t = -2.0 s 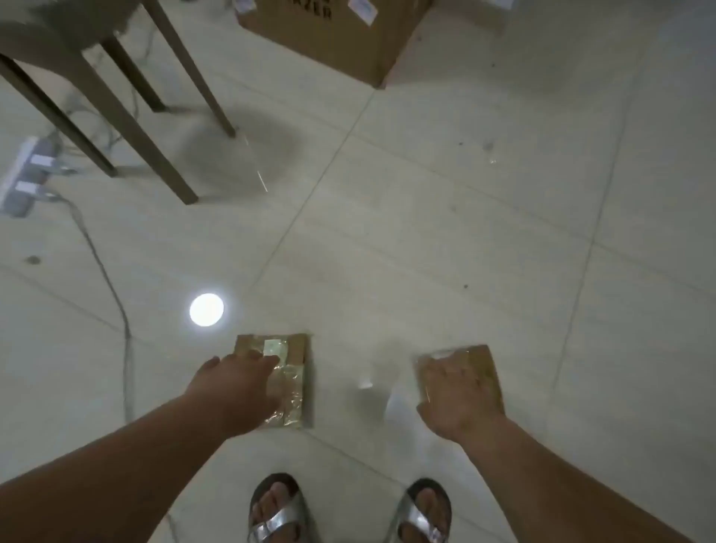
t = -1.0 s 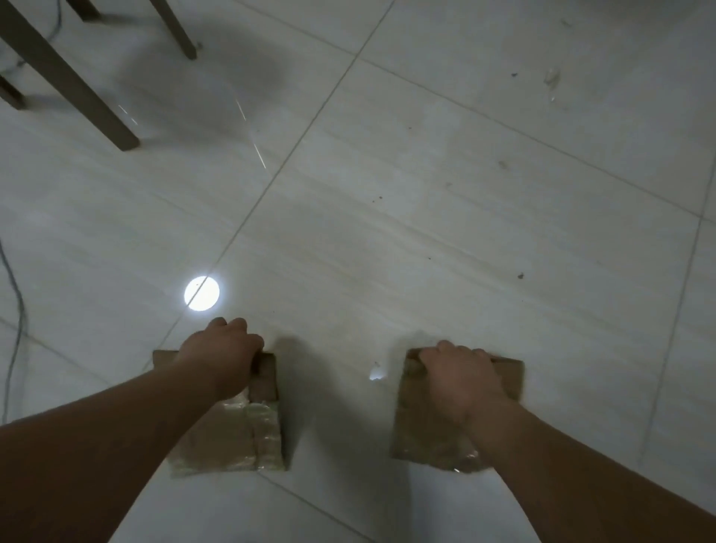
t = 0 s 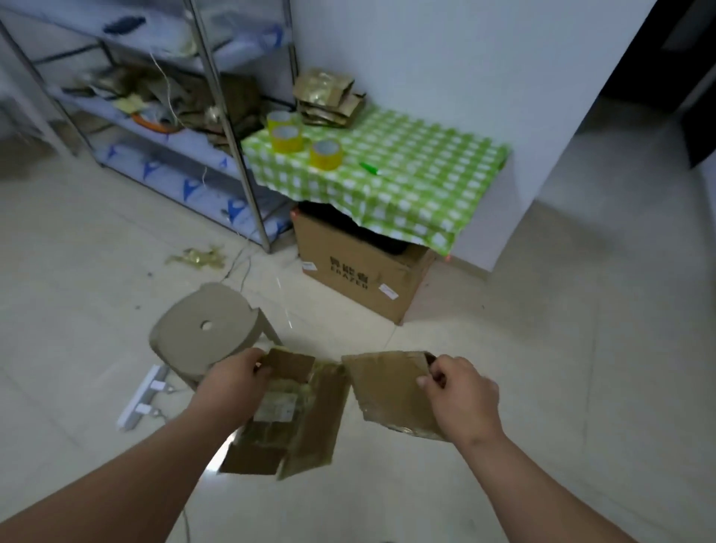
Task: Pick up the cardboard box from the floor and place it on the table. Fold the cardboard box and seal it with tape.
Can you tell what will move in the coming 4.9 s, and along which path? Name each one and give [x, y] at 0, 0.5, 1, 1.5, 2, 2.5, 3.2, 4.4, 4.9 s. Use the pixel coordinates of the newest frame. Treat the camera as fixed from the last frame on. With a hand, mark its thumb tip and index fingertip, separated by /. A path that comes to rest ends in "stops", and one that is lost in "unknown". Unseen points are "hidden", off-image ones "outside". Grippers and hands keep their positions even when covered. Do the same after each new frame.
flattened cardboard box with white label: [286, 412] [287, 198] [299, 84] [302, 57] [321, 81] stops
small brown cardboard box: [397, 393] [372, 190] [368, 95] [377, 75] [376, 94] [389, 85] [402, 109] [404, 118] [403, 127]
left hand: [266, 364]/[268, 366] [267, 160]/[267, 161] [269, 52]/[269, 55] [273, 43]/[267, 39] [300, 72]/[292, 67] [364, 71]/[374, 61] [384, 93]/[384, 101] [388, 106]/[389, 104] [390, 108]/[396, 109]
right hand: [418, 376]/[431, 387] [389, 160]/[400, 162] [401, 72]/[402, 71] [404, 68]/[407, 69] [399, 86]/[407, 84] [419, 93]/[425, 89] [424, 104]/[428, 108] [410, 114]/[434, 100] [418, 116]/[419, 115]

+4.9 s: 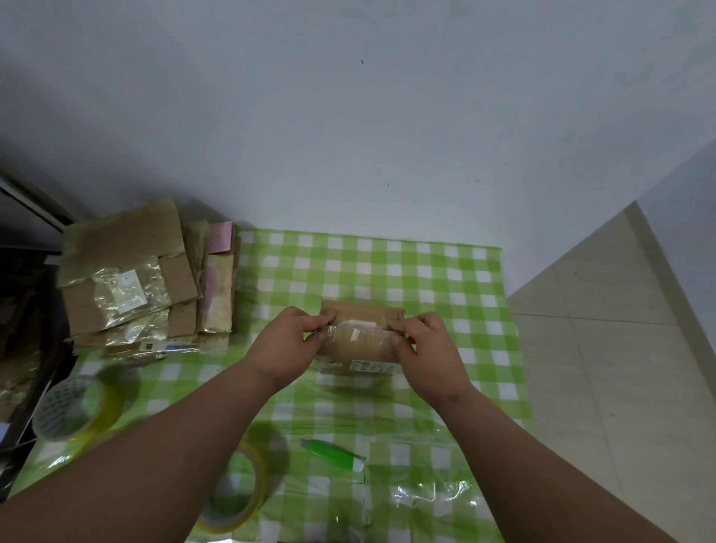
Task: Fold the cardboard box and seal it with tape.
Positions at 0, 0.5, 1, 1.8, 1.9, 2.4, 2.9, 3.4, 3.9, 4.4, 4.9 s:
yellow packing tape roll: [230, 488] [230, 488] [230, 488] [236, 476] [227, 470] [224, 409] [280, 347] [404, 305] [442, 319] [438, 333] [430, 322]
left hand: [325, 327]/[333, 311] [325, 325]/[330, 305] [270, 331]/[272, 305] [134, 440]/[148, 417] [130, 440]/[146, 419] [167, 395]/[188, 391] [222, 321]/[224, 334] [279, 250]/[287, 268] [300, 282]/[304, 292] [312, 303]/[316, 315] [308, 303]/[313, 315]
right hand: [393, 335]/[388, 320] [390, 333]/[388, 323] [389, 318]/[383, 305] [251, 500]/[242, 489] [238, 501]/[232, 487] [227, 430]/[216, 426] [288, 358]/[290, 364] [397, 273]/[426, 292] [432, 294]/[460, 309] [430, 312]/[430, 314] [409, 302]/[411, 302]

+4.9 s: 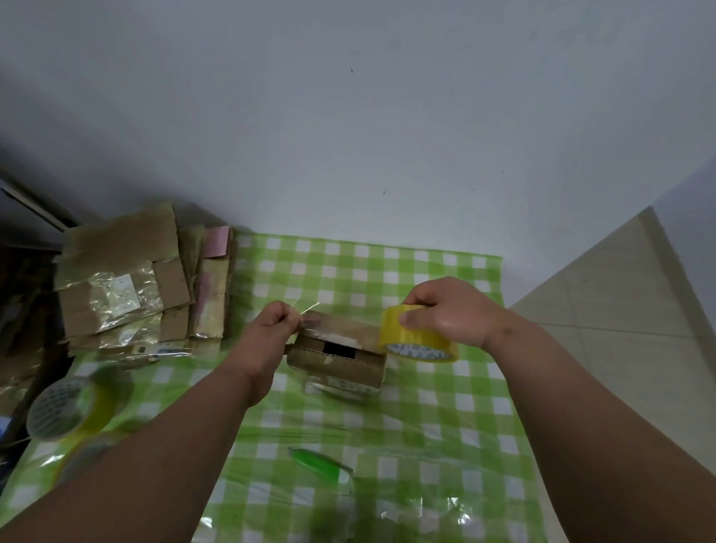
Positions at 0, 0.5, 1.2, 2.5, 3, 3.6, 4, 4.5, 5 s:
small brown cardboard box: [338, 354] [338, 345] [342, 343] [344, 345] [351, 343] [353, 339] [354, 342] [347, 322] [340, 316]
yellow packing tape roll: [418, 334] [411, 347] [413, 337] [400, 328] [404, 335] [452, 350] [422, 355] [397, 376] [375, 385]
left hand: [295, 311]/[299, 324] [297, 314]/[292, 324] [293, 329]/[296, 336] [312, 331]/[302, 306] [357, 369]/[317, 305] [339, 361]/[318, 302] [350, 348]/[316, 301] [330, 302]/[320, 280] [350, 357]/[332, 298]
right hand: [396, 314]/[398, 313] [387, 329]/[398, 331] [382, 305]/[419, 313] [400, 297]/[408, 319] [408, 305]/[400, 323] [439, 320]/[457, 336] [399, 335]/[415, 346] [401, 366]/[397, 371] [379, 390]/[374, 383]

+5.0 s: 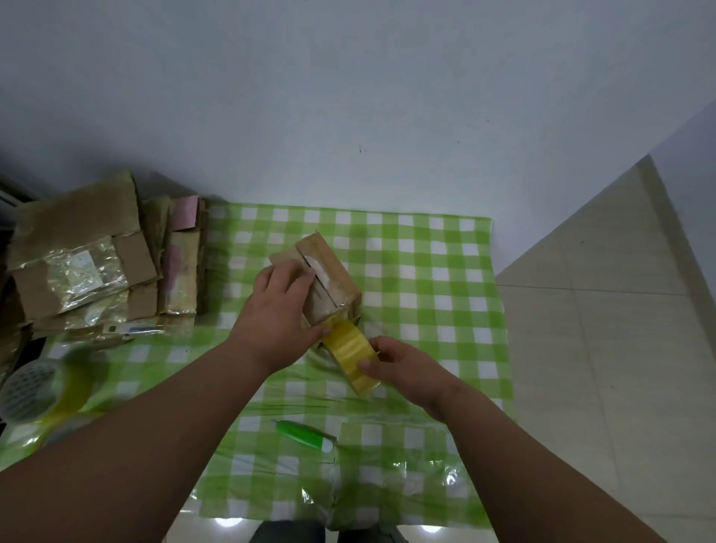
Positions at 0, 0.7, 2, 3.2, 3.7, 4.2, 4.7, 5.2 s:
yellow packing tape roll: [352, 356] [329, 372] [325, 366] [326, 378] [328, 377] [324, 379] [309, 374] [312, 385]
green utility knife: [304, 436] [304, 436] [376, 404] [341, 335] [331, 337] [324, 334] [331, 330] [364, 332]
left hand: [328, 328]/[307, 268] [311, 321]/[323, 268] [317, 351]/[289, 279] [323, 371]/[313, 341] [324, 366]/[315, 340] [322, 370]/[315, 343] [315, 361]/[314, 338] [312, 367]/[313, 346]
right hand: [358, 360]/[353, 354] [328, 375]/[332, 382] [391, 412]/[385, 403] [336, 334]/[335, 329] [327, 335]/[329, 330] [322, 331]/[329, 330] [339, 329]/[341, 336] [368, 330]/[366, 327]

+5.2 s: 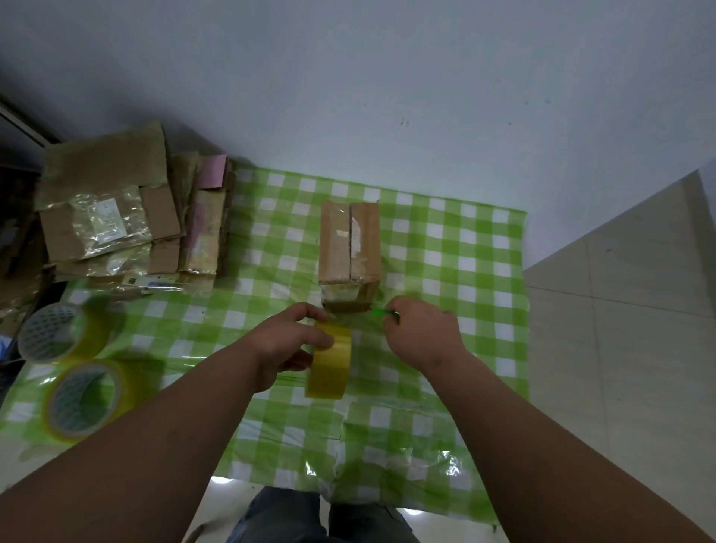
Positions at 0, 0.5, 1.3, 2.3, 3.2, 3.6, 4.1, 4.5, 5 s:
yellow packing tape roll: [328, 360] [342, 357] [354, 346] [405, 304] [427, 273] [423, 271] [403, 280] [407, 280] [398, 275]
green utility knife: [385, 313] hidden hidden [384, 351] stops
left hand: [330, 343]/[332, 321] [337, 337]/[333, 319] [299, 288]/[294, 289] [293, 253]/[291, 250] [294, 263]/[291, 262] [292, 281]/[290, 281] [309, 278]/[311, 293] [310, 266]/[324, 268] [336, 253]/[323, 265]
right hand: [389, 312]/[386, 308] [368, 333]/[361, 339] [345, 344]/[352, 345] [402, 297]/[421, 307] [416, 250]/[422, 266] [412, 248]/[420, 262] [398, 260]/[405, 275] [399, 257]/[408, 278] [363, 261]/[395, 279]

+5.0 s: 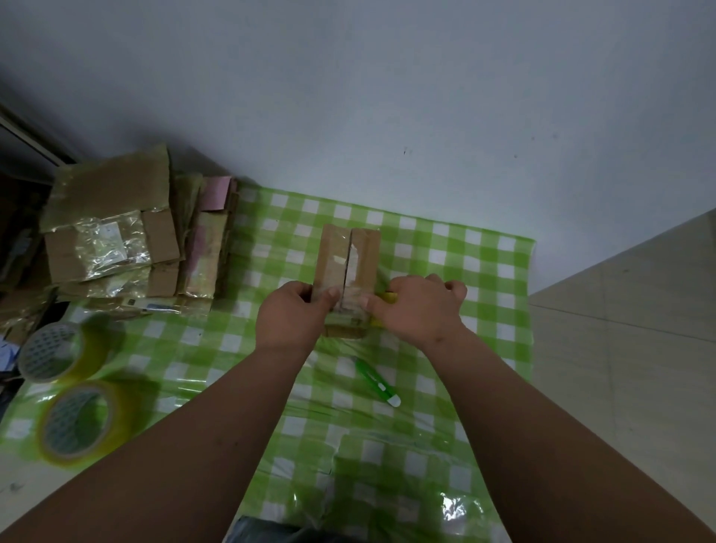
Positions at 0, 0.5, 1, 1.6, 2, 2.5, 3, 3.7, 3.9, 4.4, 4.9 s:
small brown cardboard box: [347, 279] [353, 276] [357, 275] [355, 267] [362, 275] [372, 286] stops
yellow packing tape roll: [394, 308] [395, 308] [397, 311] [354, 339] [337, 349] [336, 379] [334, 373] [335, 375] stops
green utility knife: [378, 382] [378, 382] [378, 382] [378, 382] hidden hidden hidden [372, 377] [384, 384] [378, 343] [349, 342]
left hand: [332, 284]/[318, 294] [342, 304]/[321, 273] [321, 298]/[316, 274] [313, 266]/[309, 255] [335, 309]/[315, 246] [341, 308]/[330, 243] [331, 319]/[306, 262] [327, 342]/[327, 343] stops
right hand: [358, 294]/[391, 311] [359, 309]/[390, 310] [365, 310]/[396, 319] [350, 331]/[348, 333] [337, 352]/[331, 348] [337, 364]/[333, 377] [338, 377]/[331, 375] [380, 384]/[380, 374] [391, 392]/[394, 380] [378, 353]/[376, 342] [345, 342]/[352, 331]

